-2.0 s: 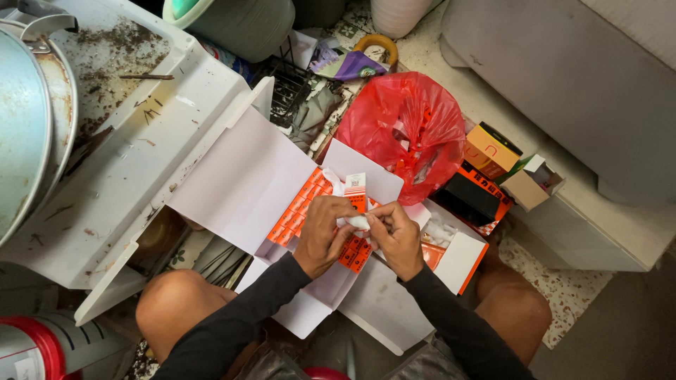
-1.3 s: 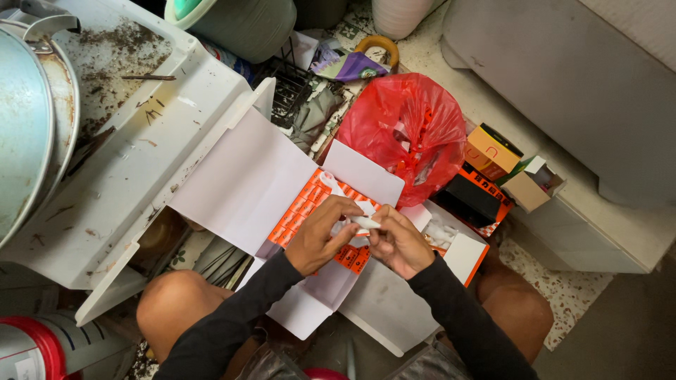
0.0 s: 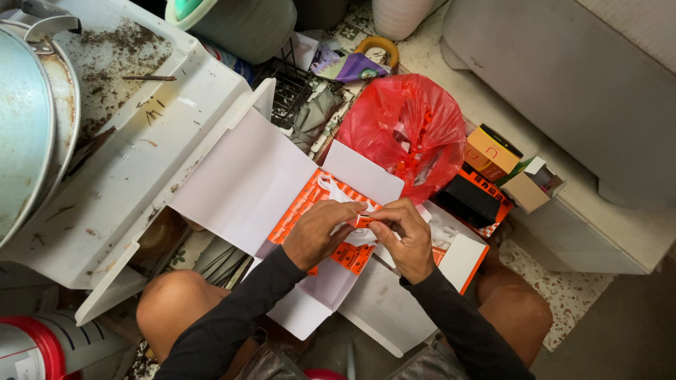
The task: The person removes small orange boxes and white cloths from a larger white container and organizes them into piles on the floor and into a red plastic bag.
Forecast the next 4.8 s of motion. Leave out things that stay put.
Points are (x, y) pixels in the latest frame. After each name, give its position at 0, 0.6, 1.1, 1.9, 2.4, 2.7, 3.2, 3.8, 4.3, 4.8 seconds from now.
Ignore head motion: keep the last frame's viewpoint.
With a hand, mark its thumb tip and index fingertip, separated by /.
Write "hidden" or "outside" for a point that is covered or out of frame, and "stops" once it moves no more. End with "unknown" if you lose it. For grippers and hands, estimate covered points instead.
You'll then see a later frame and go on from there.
small orange and white box: (360, 221) (363, 221) (364, 217) (321, 179) (350, 206) (328, 191) (352, 213) (303, 231) (282, 243) hidden
white cloth: (346, 206) (346, 206) (346, 206) (347, 215) (372, 192) (346, 208) (378, 203) (362, 206) (363, 208) (338, 213)
left hand: (363, 221)/(364, 211) (359, 227)/(368, 223) (360, 227)/(361, 205) (322, 198)/(311, 161) (350, 212)/(356, 178) (328, 196)/(330, 168) (350, 213)/(348, 185) (308, 223)/(296, 209) (279, 253)/(276, 238) (301, 236)/(298, 217)
right hand: (372, 222)/(371, 212) (373, 222)/(376, 215) (366, 225)/(374, 212) (357, 243)/(351, 214) (379, 202)/(388, 179) (349, 228)/(343, 213) (384, 206)/(385, 193) (376, 224)/(377, 205) (375, 225)/(377, 207) (360, 241)/(352, 220)

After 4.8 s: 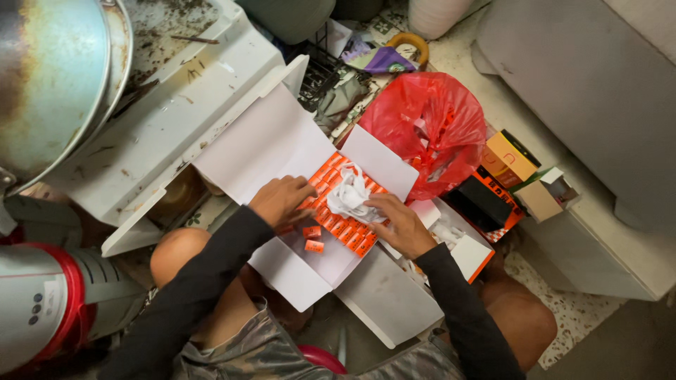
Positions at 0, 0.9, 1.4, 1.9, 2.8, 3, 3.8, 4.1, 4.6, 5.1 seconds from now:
white cloth: (352, 197) (347, 194) (349, 196) (343, 189) (351, 187) (367, 191) (349, 190) (369, 200) (364, 183) (351, 179)
small white glue bottle: hidden hidden hidden hidden (429, 192) (399, 190) (384, 179) (396, 174) (380, 178) (364, 198)
left hand: (313, 214)/(313, 196) (317, 182)/(324, 170) (332, 182)/(326, 177) (325, 167)/(329, 163) (345, 169)/(343, 164) (356, 186)/(355, 180) (344, 168)/(352, 174) (373, 204)/(365, 197) (377, 191)/(384, 182) (352, 158)/(364, 154)
right hand: (370, 225)/(365, 204) (412, 262)/(416, 251) (402, 264)/(405, 261) (407, 257)/(406, 250) (433, 193)/(438, 187) (397, 189)/(401, 180) (396, 181)/(392, 174) (392, 185)/(391, 179) (373, 196)/(372, 188) (368, 193)/(374, 190)

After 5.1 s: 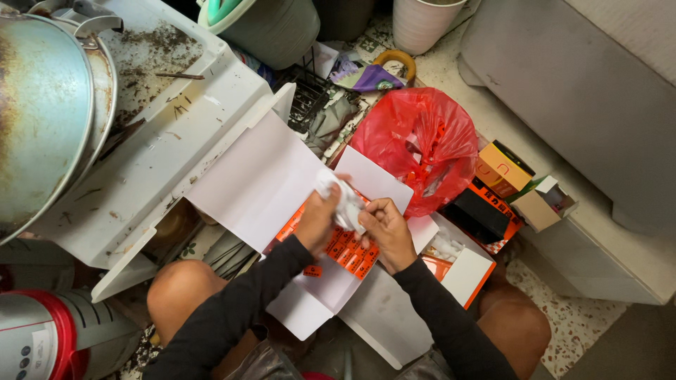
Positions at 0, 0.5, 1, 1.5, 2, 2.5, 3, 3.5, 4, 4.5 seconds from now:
white cloth: (343, 202) (358, 209) (344, 188) (339, 199) (350, 213) (365, 224) (342, 213) (346, 212) (342, 214) (339, 196)
small white glue bottle: (358, 220) (366, 211) (373, 203) (363, 204) (404, 192) (390, 193) (382, 203) (385, 196) (365, 200) (361, 208)
left hand: (343, 182)/(355, 176) (365, 219)/(350, 213) (337, 182)/(342, 172) (351, 207)/(358, 199) (370, 225)/(373, 229) (353, 212)/(342, 208) (335, 185)/(341, 194) (370, 224)/(363, 214) (362, 208)/(360, 187) (350, 190)/(344, 181)
right hand: (362, 214)/(368, 211) (368, 221)/(373, 208) (383, 209)/(389, 199) (360, 217)/(373, 210) (396, 202)/(401, 190) (386, 205)/(395, 189) (372, 216)/(382, 198) (373, 210)/(396, 176) (367, 220)/(377, 199) (367, 218)/(369, 200)

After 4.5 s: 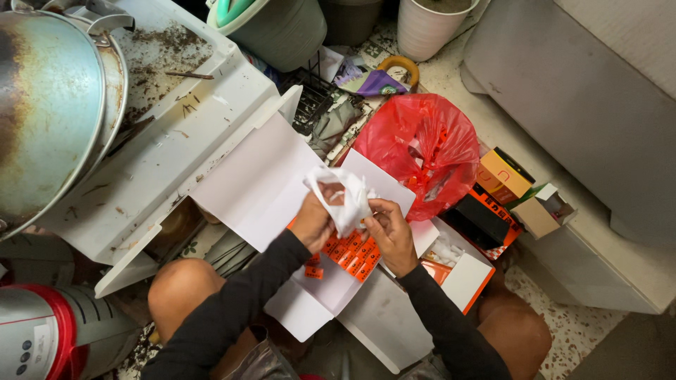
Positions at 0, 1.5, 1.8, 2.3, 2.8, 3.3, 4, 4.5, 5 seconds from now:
white cloth: (343, 198) (350, 213) (340, 206) (348, 211) (331, 210) (348, 202) (336, 190) stops
small white glue bottle: (364, 211) (362, 227) (355, 221) (366, 223) (417, 189) (463, 182) (357, 205) (350, 187) (340, 186)
left hand: (354, 192)/(348, 184) (358, 209)/(362, 206) (340, 185)/(346, 191) (357, 208)/(354, 203) (310, 215)/(310, 217) (344, 204)/(347, 197) (361, 212)/(362, 203) (353, 198)/(354, 185) (347, 193)/(345, 182)
right hand: (370, 221)/(372, 203) (367, 220)/(370, 215) (358, 225)/(365, 211) (373, 228)/(369, 215) (423, 202)/(421, 191) (466, 192)/(470, 177) (377, 210)/(380, 203) (420, 186)/(413, 174) (435, 182)/(441, 163)

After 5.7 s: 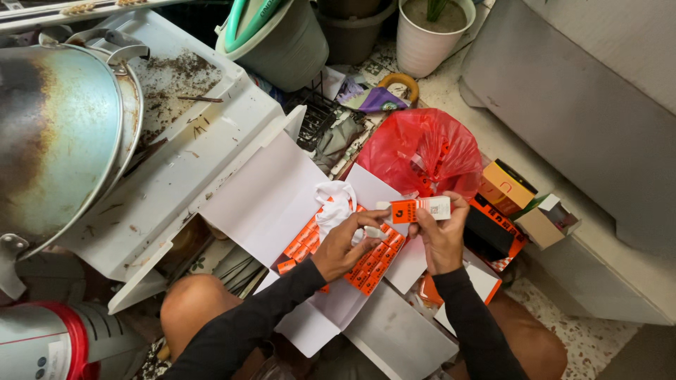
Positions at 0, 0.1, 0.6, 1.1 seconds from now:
small white glue bottle: (371, 231) (370, 231) (350, 210) (348, 208)
small orange and white box: (419, 209) (413, 214) (390, 220) (380, 223)
left hand: (384, 241)/(381, 228) (381, 237)/(377, 222) (363, 215)/(357, 203) (357, 213)/(352, 202)
right hand: (420, 211)/(447, 194) (419, 214)/(442, 200) (391, 226)/(399, 210) (389, 228)/(393, 214)

